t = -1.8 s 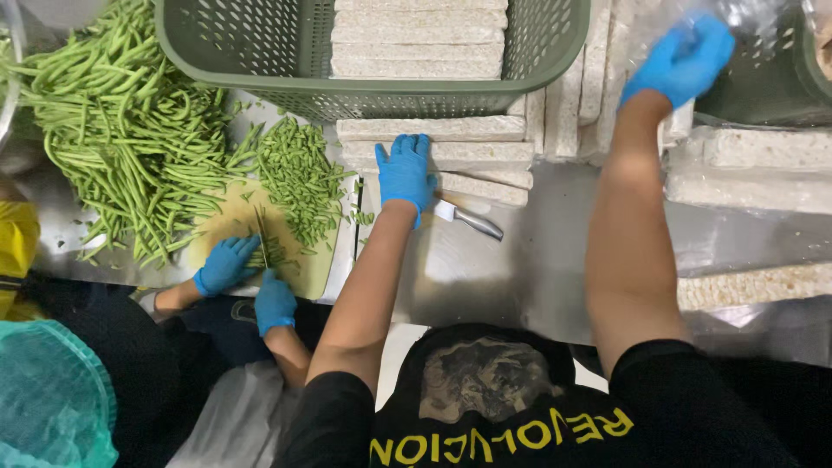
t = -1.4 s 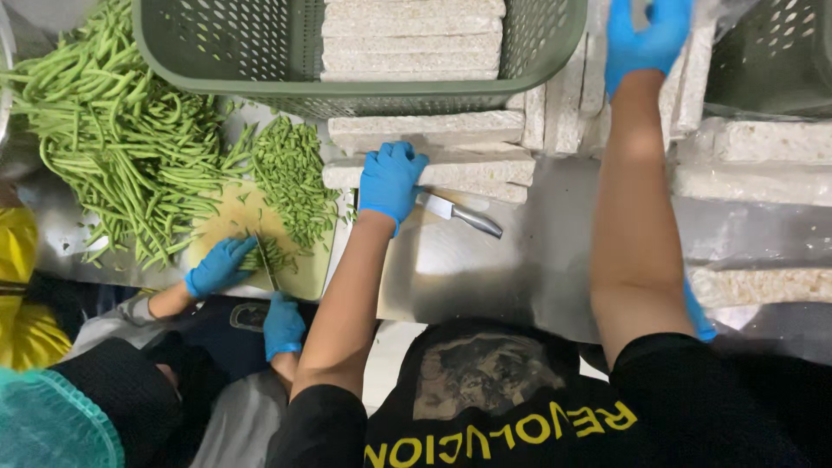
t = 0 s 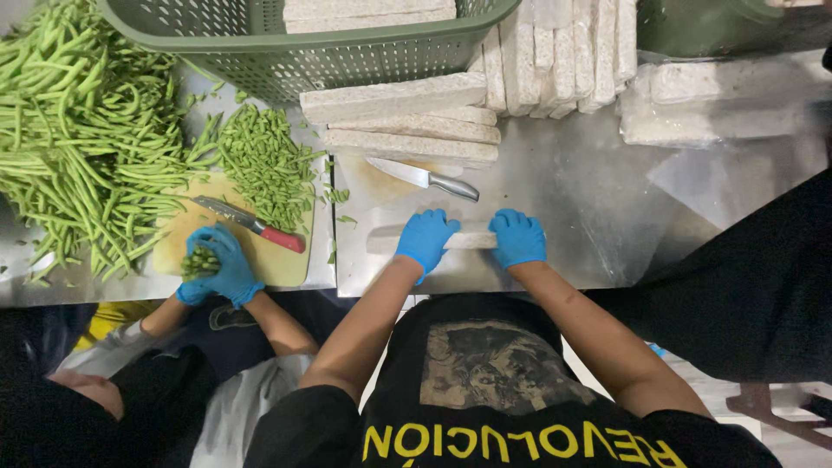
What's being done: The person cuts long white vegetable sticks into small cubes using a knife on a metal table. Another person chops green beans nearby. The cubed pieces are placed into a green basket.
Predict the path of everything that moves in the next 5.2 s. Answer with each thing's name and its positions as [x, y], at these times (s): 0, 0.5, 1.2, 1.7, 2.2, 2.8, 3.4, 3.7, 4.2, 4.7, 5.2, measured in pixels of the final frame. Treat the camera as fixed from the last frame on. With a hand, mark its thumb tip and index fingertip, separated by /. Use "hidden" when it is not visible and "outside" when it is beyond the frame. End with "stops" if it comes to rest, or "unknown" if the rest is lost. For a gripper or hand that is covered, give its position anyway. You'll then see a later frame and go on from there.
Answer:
long white tempeh stick in clear wrap: [458, 239] [439, 250] [455, 252] [455, 256] [459, 256] [456, 255] [456, 254] [455, 254] [455, 251] [457, 249] [492, 253]
left hand: [447, 253]/[453, 228] [456, 270]/[452, 231] [456, 270]/[465, 241] [454, 271]/[457, 261] [461, 271]/[470, 252] [479, 261]/[484, 256] [483, 276]/[487, 257] [485, 273]/[488, 261] [487, 266]/[495, 262] [494, 264]/[488, 241] [453, 274]/[453, 254]
right hand: [487, 245]/[491, 228] [476, 274]/[479, 237] [493, 264]/[486, 249] [500, 267]/[501, 264] [507, 266]/[503, 256] [509, 261]/[508, 249] [518, 266]/[517, 260] [519, 268]/[517, 261] [515, 277]/[515, 251] [498, 273]/[504, 269] [527, 279]/[533, 277]

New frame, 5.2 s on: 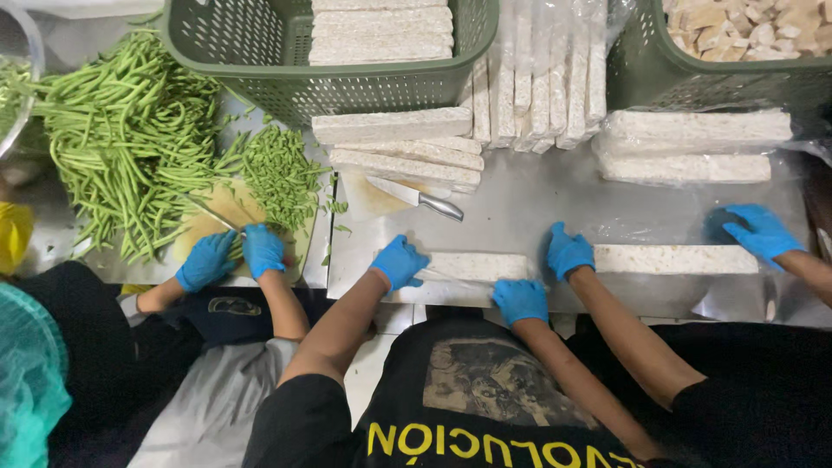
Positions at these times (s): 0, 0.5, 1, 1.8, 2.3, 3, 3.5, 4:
long white tempeh stick in clear wrap: [460, 266] [454, 256] [453, 252] [481, 249] [487, 247] [477, 254] [472, 243] [462, 247]
left hand: [422, 283]/[425, 264] [412, 267]/[394, 251] [377, 248]/[382, 246] [422, 286]/[416, 274] [429, 288]/[434, 278] [407, 267]/[400, 261] [412, 271]/[407, 253] [389, 265]/[380, 264]
right hand: [491, 293]/[498, 293] [495, 291]/[501, 288] [497, 283]/[502, 282] [449, 282]/[452, 277] [435, 281]/[434, 274] [449, 304]/[441, 294] [505, 266]/[511, 242] [526, 265]/[532, 264]

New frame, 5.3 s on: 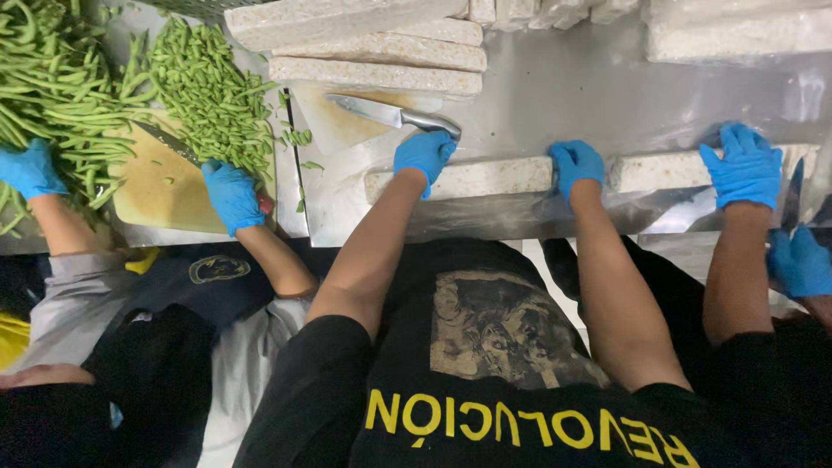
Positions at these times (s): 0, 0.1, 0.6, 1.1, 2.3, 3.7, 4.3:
long white tempeh stick in clear wrap: [459, 181] [460, 181] [443, 179] [443, 179] [433, 188] [457, 178] [457, 178]
knife with silver handle: [398, 116] [398, 116] [398, 116] [392, 117] [528, 207] [544, 217] [558, 234]
left hand: [453, 144]/[450, 142] [454, 144]/[448, 142] [443, 140]/[431, 145] [418, 135]/[423, 115] [499, 187]/[517, 155] [552, 97]/[553, 82] [552, 91]/[546, 100]
right hand: [552, 140]/[555, 142] [551, 137]/[552, 138] [543, 156]/[553, 151] [516, 186]/[532, 164] [523, 222]/[535, 225] [539, 237]/[548, 240] [551, 256]/[558, 257]

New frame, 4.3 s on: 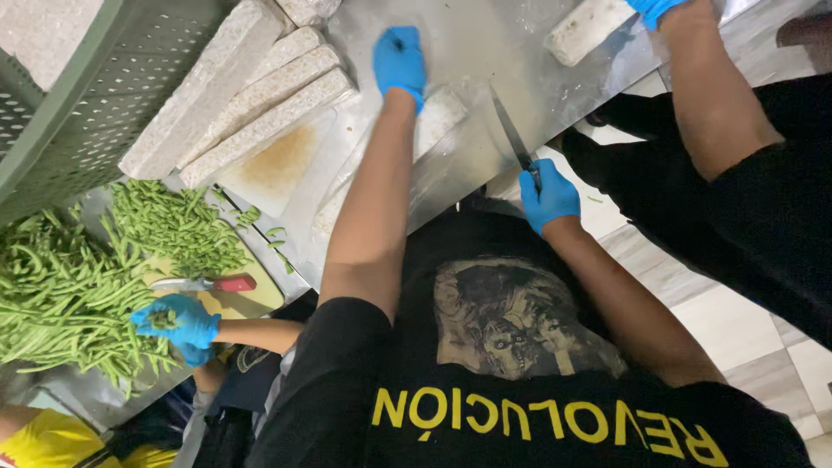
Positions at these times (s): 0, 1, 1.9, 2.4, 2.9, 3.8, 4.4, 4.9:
left hand: [410, 21]/[413, 33] [420, 62]/[420, 62] [412, 49]/[407, 36] [431, 95]/[435, 91] [432, 82]/[429, 80] [416, 48]/[413, 50] [436, 40]/[441, 48] [368, 40]/[366, 56]
right hand: [522, 175]/[532, 170] [525, 165]/[533, 155] [528, 167]/[537, 160] [527, 169]/[537, 161] [524, 172]/[533, 164] [530, 186]/[542, 183] [527, 193]/[536, 187] [532, 199]/[541, 195]

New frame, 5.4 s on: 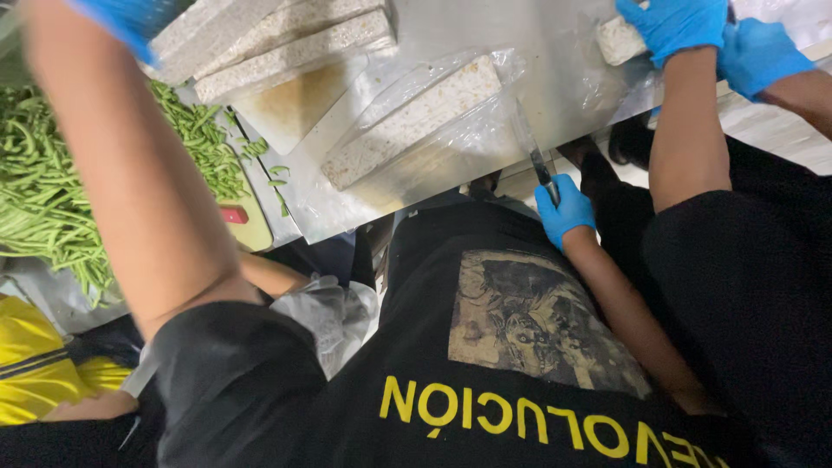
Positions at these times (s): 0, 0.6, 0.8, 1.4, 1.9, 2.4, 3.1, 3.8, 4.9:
long white tempeh stick in clear wrap: [411, 121] [411, 121] [455, 125] [492, 106] [511, 100] [509, 101] [506, 104] [504, 109] [507, 103]
knife with silver handle: [533, 152] [562, 124] [578, 111] [609, 80] [621, 75] [603, 87] [583, 94] [566, 105] [554, 101]
left hand: [258, 20]/[234, 7] [470, 77]/[456, 62] [536, 105]/[530, 76] [570, 81]/[573, 37] [582, 82]/[580, 52] [583, 85]/[580, 53] [560, 101]/[556, 74] [547, 109]/[537, 83] [540, 114]/[528, 81]
right hand: [538, 190]/[548, 188] [556, 133]/[571, 132] [577, 128]/[594, 129] [615, 93]/[631, 103] [626, 97]/[642, 100] [611, 103]/[623, 109] [591, 113]/[602, 119] [571, 119]/[582, 124] [562, 120]/[572, 122]

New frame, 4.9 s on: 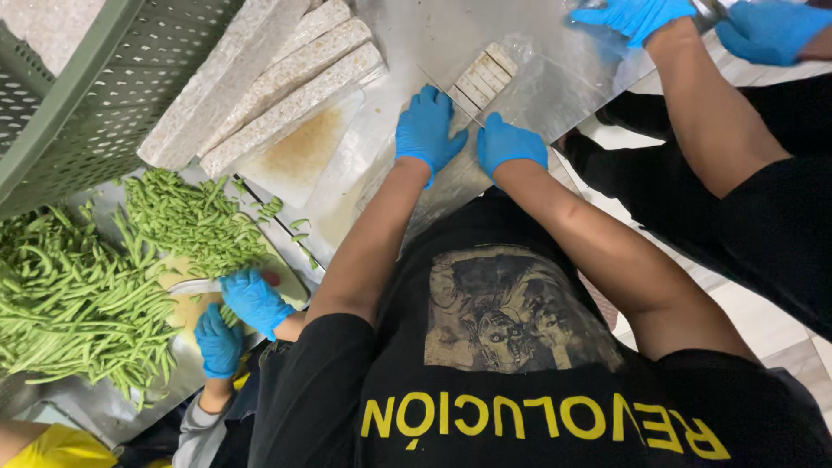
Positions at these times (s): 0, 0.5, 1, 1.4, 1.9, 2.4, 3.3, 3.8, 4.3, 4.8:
knife with silver handle: [473, 120] [483, 115] [512, 107] [523, 107] [553, 140] [508, 128] [494, 129] [494, 139] [476, 135] [470, 131]
left hand: [465, 134]/[446, 109] [469, 130]/[443, 100] [270, 139]/[270, 141] [460, 109]/[459, 83] [414, 90]/[414, 91] [513, 202]/[509, 194] [348, 133]/[335, 100] [335, 113]/[308, 111] [454, 147]/[440, 119] [456, 150]/[439, 118]
right hand: [484, 135]/[496, 133] [493, 133]/[504, 131] [519, 135]/[532, 136] [527, 139]/[536, 136] [548, 169]/[555, 166] [512, 145]/[529, 142] [504, 156]/[517, 154] [502, 158]/[518, 157] [485, 154]/[502, 150] [479, 145]/[495, 141]

